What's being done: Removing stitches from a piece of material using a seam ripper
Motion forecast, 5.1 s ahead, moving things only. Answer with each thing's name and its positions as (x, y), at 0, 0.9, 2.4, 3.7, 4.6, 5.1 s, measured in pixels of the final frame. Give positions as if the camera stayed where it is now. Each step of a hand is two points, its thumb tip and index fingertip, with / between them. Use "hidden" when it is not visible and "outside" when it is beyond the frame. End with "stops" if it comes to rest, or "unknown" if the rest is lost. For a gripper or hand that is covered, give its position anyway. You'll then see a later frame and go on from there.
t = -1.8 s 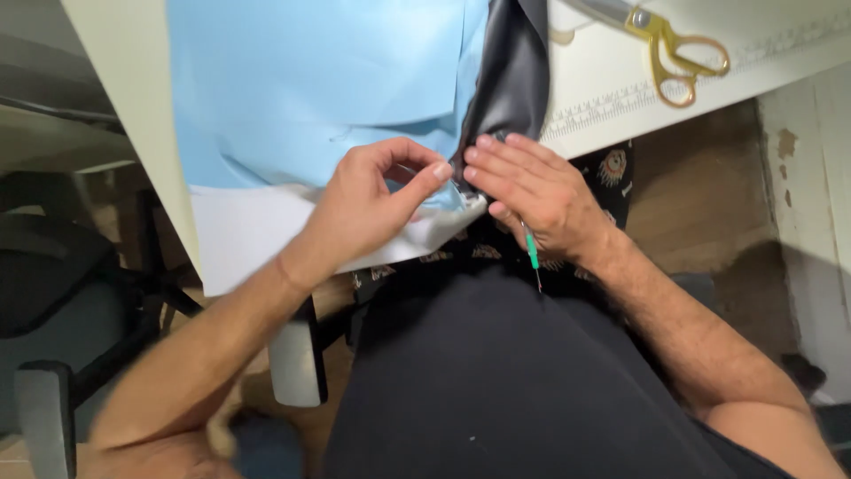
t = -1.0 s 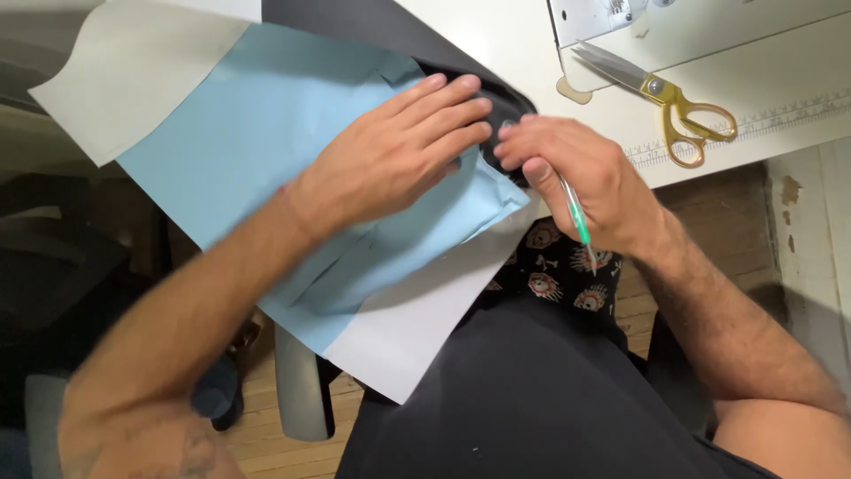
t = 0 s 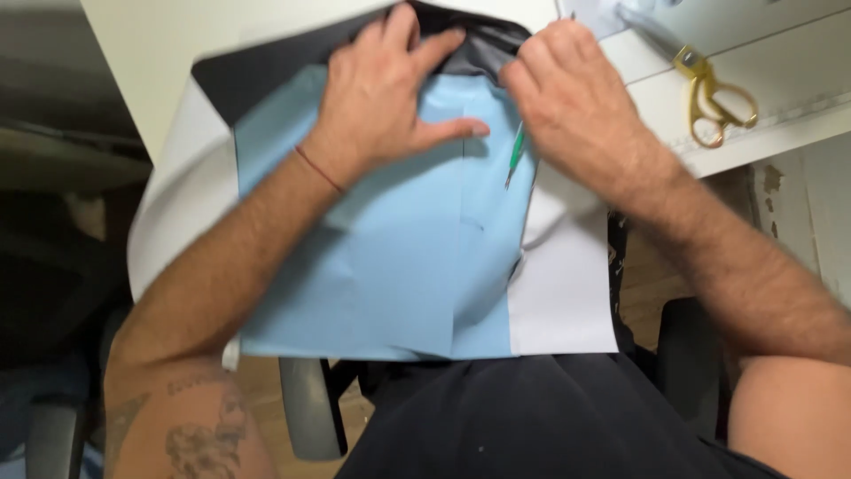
blue, white and black faux leather piece: (386, 200) (395, 188) (422, 170) (423, 147) (426, 142) (425, 137)
green seam ripper: (517, 149) (521, 160) (531, 58) (541, 79) (550, 84) (545, 79)
left hand: (490, 134)/(458, 35) (476, 75)/(505, 71) (488, 66)/(496, 32) (474, 26)/(470, 46) (481, 37)/(477, 53) (483, 42)/(482, 44)
right hand: (523, 78)/(518, 73) (513, 113)/(493, 102) (554, 61)/(552, 41) (564, 80)/(562, 86) (572, 95)/(570, 81) (567, 85)/(567, 73)

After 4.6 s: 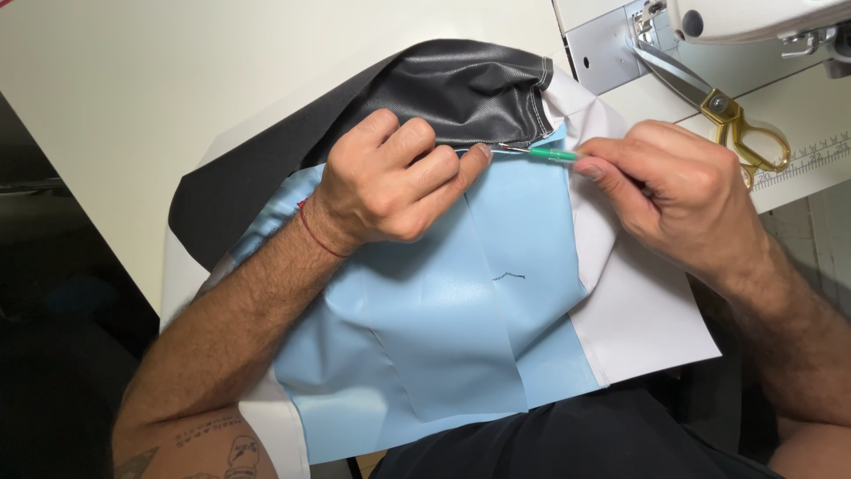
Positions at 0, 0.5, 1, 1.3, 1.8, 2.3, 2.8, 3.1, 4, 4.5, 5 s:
blue, white and black faux leather piece: (425, 253) (425, 255) (420, 248) (413, 256) (410, 261) (406, 259) (400, 261) (399, 265) (365, 248) (470, 177) (435, 230)
green seam ripper: (555, 154) (549, 151) (547, 141) (538, 145) (548, 153) (549, 142) (539, 139) (536, 139) (403, 185) (390, 193) (406, 295)
left hand: (480, 134)/(476, 148) (483, 146)/(482, 146) (501, 136)/(496, 119) (497, 132)/(494, 128) (485, 129)/(479, 121) (480, 136)/(472, 126) stops
right hand: (580, 169)/(577, 150) (574, 161)/(574, 143) (570, 150)/(585, 138) (561, 155)/(576, 131) (569, 168)/(565, 130) (577, 150)/(567, 131) (564, 147)/(558, 124) (561, 142)/(559, 125) (397, 216)/(410, 159) (395, 231)/(361, 182) (407, 334)/(425, 310)

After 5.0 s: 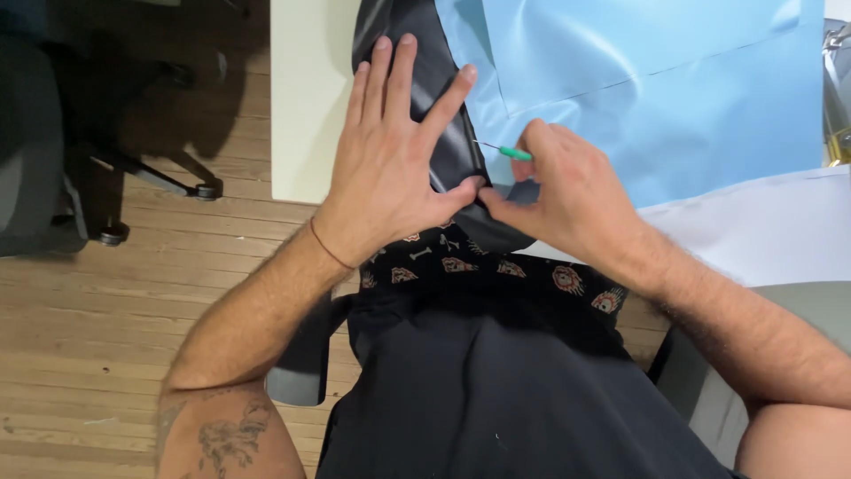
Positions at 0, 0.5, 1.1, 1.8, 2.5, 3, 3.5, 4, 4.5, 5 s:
blue, white and black faux leather piece: (598, 93) (595, 94) (596, 114) (619, 141) (646, 154) (734, 251) (506, 286) outside outside outside
green seam ripper: (516, 154) (573, 121) (586, 140) (689, 195) (574, 377) outside outside outside outside outside
left hand: (476, 188)/(469, 69) (485, 229)/(430, 81) (496, 211)/(482, 187) (541, 226)/(509, 196) (534, 161)/(511, 170) (683, 370)/(646, 312) (476, 395)/(473, 352) outside outside outside
right hand: (487, 198)/(530, 173) (518, 183)/(561, 174) (515, 195)/(575, 186) (670, 214)/(652, 230) (562, 329)/(580, 335) unknown

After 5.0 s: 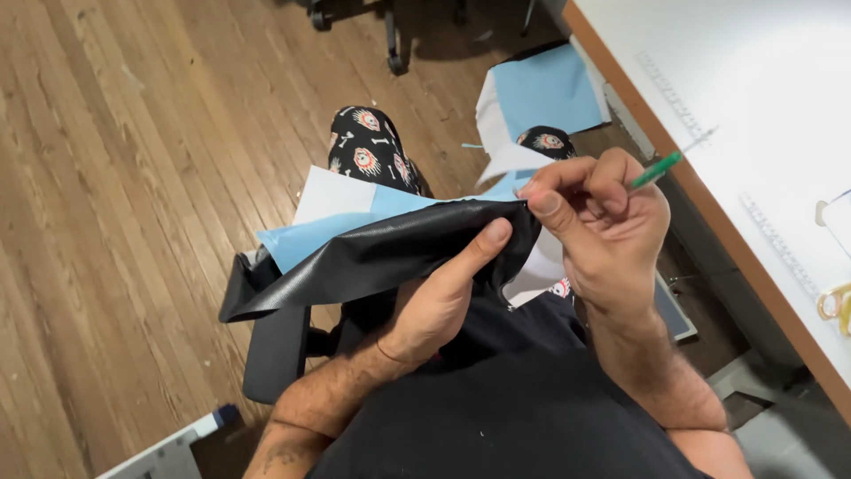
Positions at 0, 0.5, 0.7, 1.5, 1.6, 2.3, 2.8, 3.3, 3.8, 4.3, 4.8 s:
blue, white and black faux leather piece: (412, 233) (369, 260) (363, 264) (354, 292) (352, 295) (340, 301) (346, 299) (347, 288) (352, 290) (345, 299) (348, 277)
green seam ripper: (657, 169) (588, 159) (552, 182) (483, 225) (481, 225) (463, 206) (453, 209) (490, 190) (453, 212) (447, 206) (466, 149)
left hand: (503, 223)/(517, 191) (445, 241)/(418, 199) (429, 250)/(407, 209) (434, 260)/(423, 249) (435, 262)/(429, 249) (426, 248)/(402, 202) (416, 250)/(394, 206) (409, 249)/(382, 233) (421, 249)/(389, 214) (418, 251)/(404, 213) (425, 253)/(407, 207)
right hand: (531, 197)/(605, 217) (583, 174)/(550, 195) (553, 191)/(544, 169) (496, 229)/(496, 215) (491, 229)/(492, 214) (479, 196)/(465, 197) (463, 204)/(455, 200) (502, 194)/(502, 183) (458, 208)/(465, 213) (451, 206)/(459, 208) (465, 166)/(451, 151)

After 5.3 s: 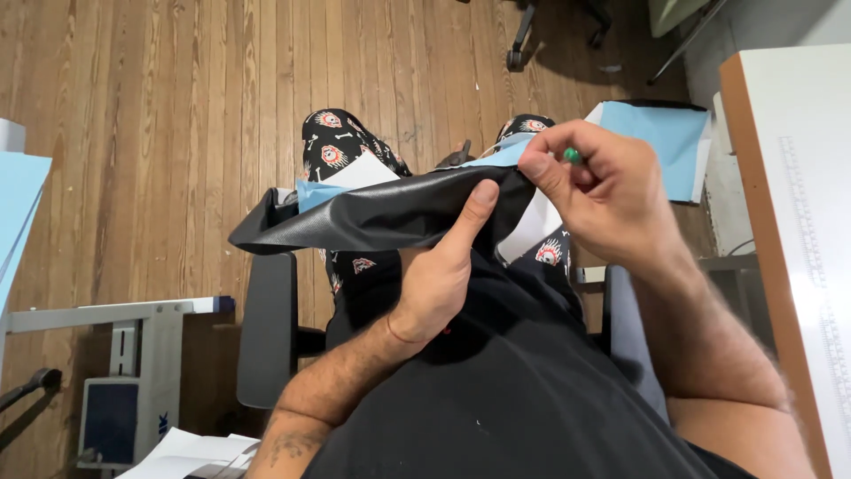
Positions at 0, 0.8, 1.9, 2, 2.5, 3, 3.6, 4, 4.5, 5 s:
blue, white and black faux leather piece: (412, 200) outside (436, 41) (435, 38) (422, 26) (413, 26) (419, 27) (423, 24) (429, 11) (427, 19)
green seam ripper: (572, 156) outside (521, 90) (509, 86) (505, 49) (492, 96) (483, 104) (538, 31) (540, 30) (509, 31)
left hand: (501, 184)/(485, 145) (382, 11)/outside (483, 113)/(480, 76) (478, 110)/(464, 66) (466, 65)/(462, 46) (452, 46)/(450, 40) (452, 62)/(443, 52) (459, 49)/(456, 62) (482, 42)/(465, 45) (487, 27)/(464, 40)
right hand: (527, 155)/(524, 161) outside (494, 96)/(495, 107) (482, 90)/(483, 99) (475, 65)/(476, 57) (457, 102)/(465, 77) (447, 111)/(459, 89) (537, 46)/(532, 28) (566, 7)/(538, 21) (531, 0)/(515, 22)

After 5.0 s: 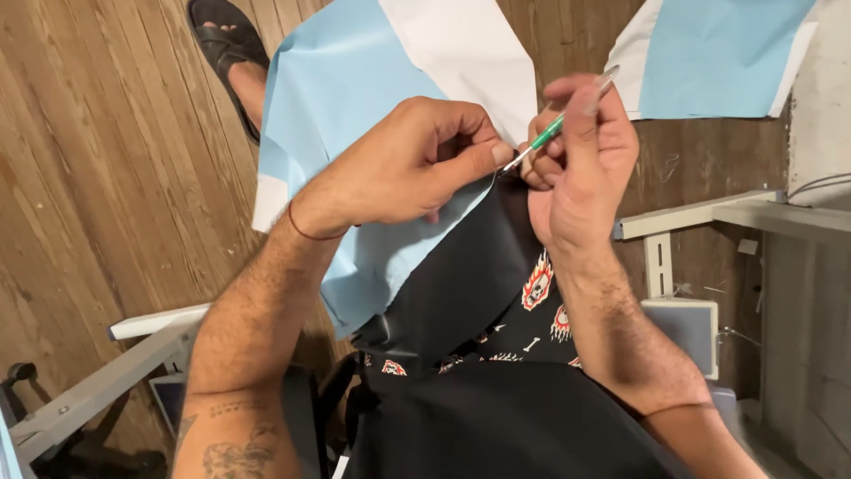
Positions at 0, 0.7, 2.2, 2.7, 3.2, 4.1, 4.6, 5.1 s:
green seam ripper: (548, 133) (533, 130) (518, 131) (517, 133) (510, 134) (506, 157) (576, 146) (524, 159)
left hand: (508, 150)/(469, 175) (497, 134)/(460, 162) (509, 138)/(470, 165) (503, 138)/(469, 166) (496, 139)/(460, 168) (501, 142)/(464, 169) (470, 198)/(460, 185) (453, 183)/(457, 197)
right hand: (593, 90)/(556, 98) (570, 81)/(539, 111) (530, 86)/(541, 62) (525, 83)/(526, 86) (509, 89)/(519, 85) (517, 105)/(527, 98) (607, 92)/(600, 60) (551, 114)/(548, 77)

